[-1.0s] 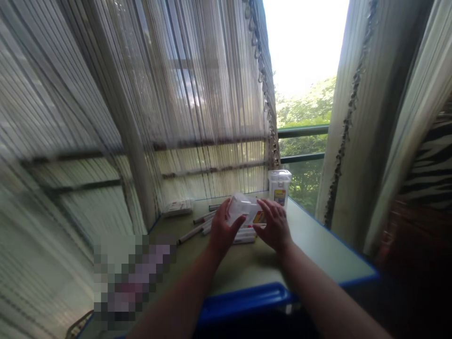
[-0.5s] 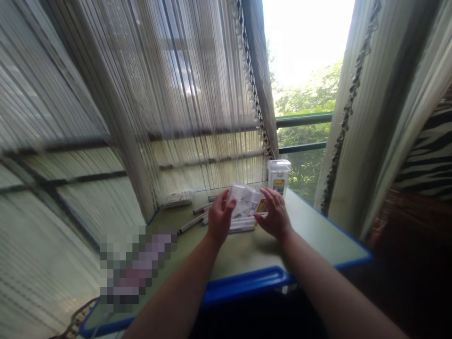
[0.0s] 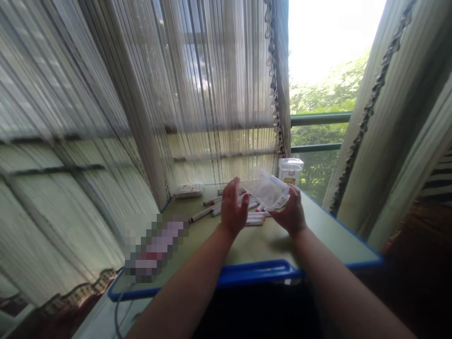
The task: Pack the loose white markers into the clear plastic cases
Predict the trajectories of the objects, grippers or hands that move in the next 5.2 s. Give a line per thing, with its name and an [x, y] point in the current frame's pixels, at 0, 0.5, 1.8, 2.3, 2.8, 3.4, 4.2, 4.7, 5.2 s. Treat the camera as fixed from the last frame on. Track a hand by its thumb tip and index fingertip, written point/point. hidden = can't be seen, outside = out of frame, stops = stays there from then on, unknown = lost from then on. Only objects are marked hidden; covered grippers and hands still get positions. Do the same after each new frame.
clear plastic marker case with open lid: [270, 192] [263, 196] [269, 194] [268, 195] [266, 193] [251, 197] [254, 199] [246, 196] [246, 197]
white marker with yellow cap: [254, 223] [254, 223] [254, 223] [248, 213] [242, 204] [241, 212] [260, 191] [281, 176] [267, 178]
left hand: [240, 193]/[234, 179] [266, 220]/[233, 182] [246, 215]/[244, 213] [249, 216]/[246, 216] [238, 191]/[236, 190] [238, 193]/[240, 195] [249, 193]/[243, 192] [249, 211]/[238, 189] [235, 213]/[241, 185]
right hand: [270, 203]/[284, 185] [259, 209]/[277, 189] [260, 204]/[278, 190] [258, 204]/[278, 189] [258, 210]/[277, 188] [255, 212]/[261, 197] [262, 209]/[259, 211] [272, 187]/[270, 189] [260, 193]/[255, 191]

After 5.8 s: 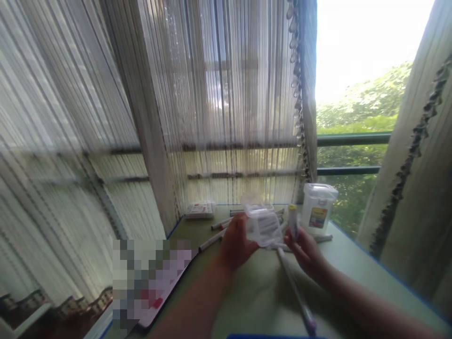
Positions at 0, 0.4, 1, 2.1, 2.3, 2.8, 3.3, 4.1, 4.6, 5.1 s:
clear plastic marker case with open lid: [263, 227] [255, 223] [267, 229] [264, 227] [259, 222] [264, 224] [250, 212] [252, 213] [269, 226] [267, 225]
white marker with yellow cap: [293, 221] hidden hidden [279, 245] [279, 241] [270, 242] [249, 223] [250, 222] [262, 235] [260, 233]
white marker with green cap: hidden hidden hidden hidden [257, 238] [257, 238] [257, 238] [267, 252] [286, 263] [269, 252]
left hand: [263, 239]/[253, 218] [259, 236]/[245, 216] [262, 238]/[257, 219] [258, 240]/[255, 219] [257, 239]/[252, 217] [259, 237]/[256, 219] [255, 229]/[246, 214] [256, 229]/[247, 215] [261, 237]/[257, 218] [264, 237]/[257, 220]

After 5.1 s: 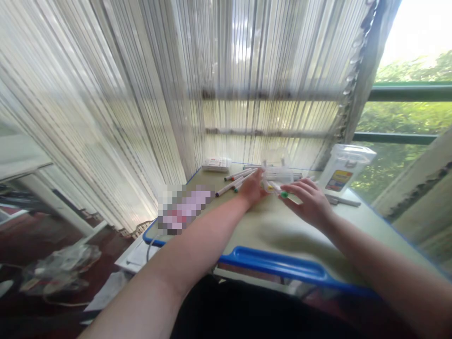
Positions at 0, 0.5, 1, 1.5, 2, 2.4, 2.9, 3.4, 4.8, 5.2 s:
clear plastic marker case with open lid: [278, 179] [274, 175] [272, 173] [278, 179] [283, 185] [276, 177] [270, 171] [272, 172] [271, 171] [268, 166]
white marker with yellow cap: [270, 186] [267, 180] [265, 180] [271, 187] [277, 192] [270, 184] [263, 177] [265, 178] [265, 176] [262, 172]
white marker with green cap: [279, 191] [272, 179] [271, 179] [277, 185] [284, 191] [276, 182] [270, 174] [271, 175] [271, 175] [268, 169]
white marker with purple cap: [295, 204] [295, 204] [304, 208] [326, 181] [288, 183] [280, 180] [276, 175] [276, 176] [276, 177] [273, 170]
white marker with dark navy cap: [300, 191] [300, 191] [300, 191] [300, 191] [300, 191] [300, 191] [300, 191] [298, 191] [285, 174] [279, 168]
left hand: [273, 189]/[269, 174] [273, 186]/[265, 169] [271, 185]/[263, 169] [274, 190]/[270, 175] [279, 193]/[276, 176] [271, 187]/[269, 171] [270, 181]/[268, 167] [271, 180]/[268, 167] [268, 181]/[264, 167] [268, 177]/[263, 164]
right hand: [283, 197]/[279, 190] [306, 181]/[306, 188] [286, 202]/[293, 200] [319, 183]/[328, 181] [292, 188]/[288, 183] [291, 189]/[287, 184] [300, 186]/[304, 190] [302, 193]/[303, 192] [290, 188]/[289, 180] [312, 182]/[310, 179]

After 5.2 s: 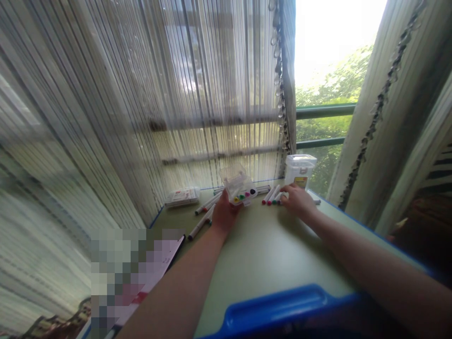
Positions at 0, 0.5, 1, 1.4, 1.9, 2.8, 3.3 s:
clear plastic marker case with open lid: [240, 189] [243, 192] [243, 191] [242, 190] [242, 192] [256, 198] [269, 207]
white marker with yellow cap: [236, 197] [238, 200] [239, 199] [238, 199] [238, 199] [248, 206] [259, 214]
white marker with green cap: [242, 195] [244, 198] [244, 199] [244, 197] [244, 199] [254, 205] [265, 213]
white marker with purple cap: [246, 193] [249, 196] [249, 196] [249, 195] [249, 197] [261, 205] [272, 213]
white marker with dark navy cap: [251, 191] [255, 194] [255, 194] [254, 193] [254, 195] [267, 205] [279, 215]
left hand: [243, 201]/[235, 189] [245, 203]/[236, 190] [245, 203]/[236, 190] [244, 202]/[236, 190] [244, 203]/[236, 190] [250, 211]/[243, 191] [252, 218]/[246, 201]
right hand: [283, 194]/[280, 192] [284, 205]/[282, 204] [283, 205]/[283, 205] [282, 204]/[282, 205] [281, 203]/[279, 201] [269, 208]/[267, 185] [267, 216]/[261, 206]

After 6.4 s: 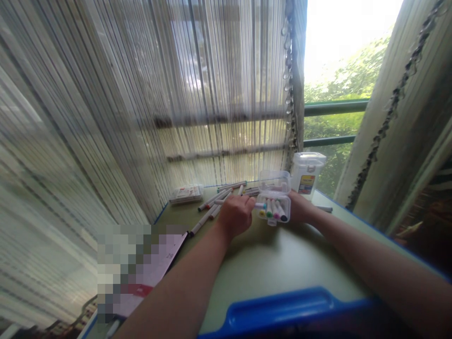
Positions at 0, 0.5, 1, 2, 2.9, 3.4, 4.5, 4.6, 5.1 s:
clear plastic marker case with open lid: hidden [271, 208] [270, 209] [269, 209] [269, 208] [270, 208] [270, 195] stops
white marker with green cap: hidden [267, 214] [267, 215] [267, 216] [266, 215] [267, 215] [261, 201] stops
white marker with purple cap: hidden [274, 215] [273, 216] [273, 217] [272, 216] [273, 216] [266, 202] stops
white marker with dark navy cap: hidden [280, 216] [279, 217] [279, 218] [278, 217] [279, 217] [272, 203] stops
white marker with light blue cap: [257, 204] [258, 208] [257, 210] [258, 211] [260, 209] [267, 203] [262, 195] stops
left hand: [249, 208]/[253, 203] [248, 214]/[251, 212] [248, 216]/[249, 214] [249, 217]/[249, 215] [253, 214]/[251, 206] [256, 209]/[260, 203] [249, 204]/[257, 194] [249, 203]/[258, 191] [256, 204]/[262, 197]

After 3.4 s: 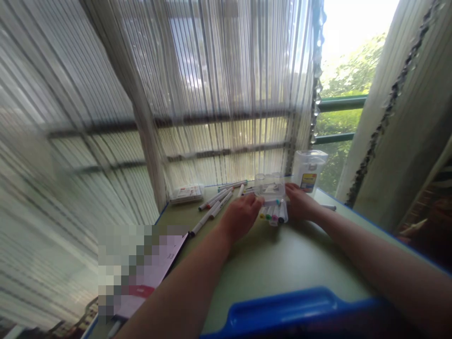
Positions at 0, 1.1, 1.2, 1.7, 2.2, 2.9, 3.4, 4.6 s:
clear plastic marker case with open lid: [272, 206] [271, 193] [272, 192] [273, 192] [272, 196] [272, 198] [272, 199] [271, 202]
white marker with green cap: [268, 214] [263, 200] [263, 199] [264, 201] [264, 203] [264, 206] [264, 206] [264, 210]
white marker with purple cap: [275, 215] [268, 201] [268, 200] [269, 199] [269, 204] [269, 207] [269, 207] [270, 211]
white marker with dark navy cap: [281, 216] [273, 202] [274, 201] [275, 200] [273, 205] [274, 208] [274, 209] [274, 213]
white marker with light blue cap: [269, 202] [264, 193] [266, 191] [267, 193] [267, 197] [265, 198] [264, 199] [263, 203]
left hand: [258, 208]/[262, 202] [250, 203]/[258, 192] [250, 202]/[260, 189] [257, 202]/[263, 196] [258, 202]/[262, 197] [261, 209]/[259, 207] [255, 206]/[257, 204] [257, 212]/[254, 212]

